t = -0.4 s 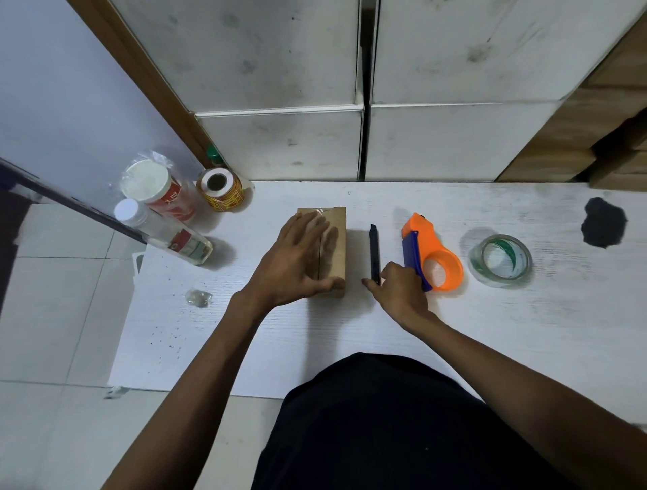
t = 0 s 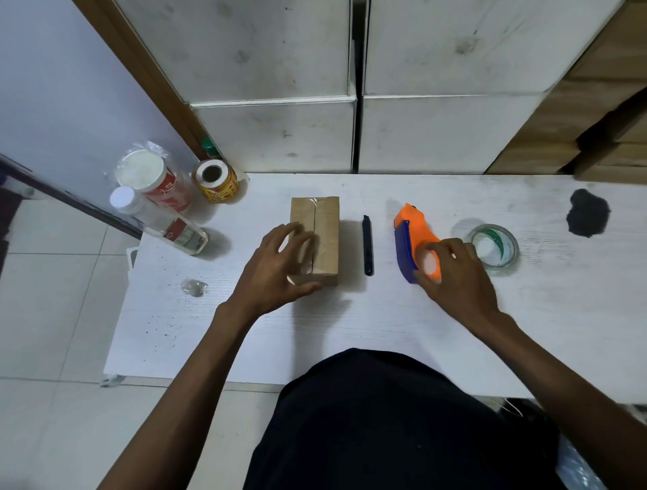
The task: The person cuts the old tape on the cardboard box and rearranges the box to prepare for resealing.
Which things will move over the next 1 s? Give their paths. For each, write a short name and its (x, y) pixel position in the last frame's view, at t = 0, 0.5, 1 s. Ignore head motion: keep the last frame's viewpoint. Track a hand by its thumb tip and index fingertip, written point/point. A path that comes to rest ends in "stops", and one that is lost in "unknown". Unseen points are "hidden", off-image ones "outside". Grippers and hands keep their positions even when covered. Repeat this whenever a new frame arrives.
left hand: (319, 286)/(310, 233) (309, 281)/(313, 242) (304, 284)/(313, 247)
right hand: (422, 275)/(431, 254) (435, 297)/(421, 278) (487, 277)/(487, 262)

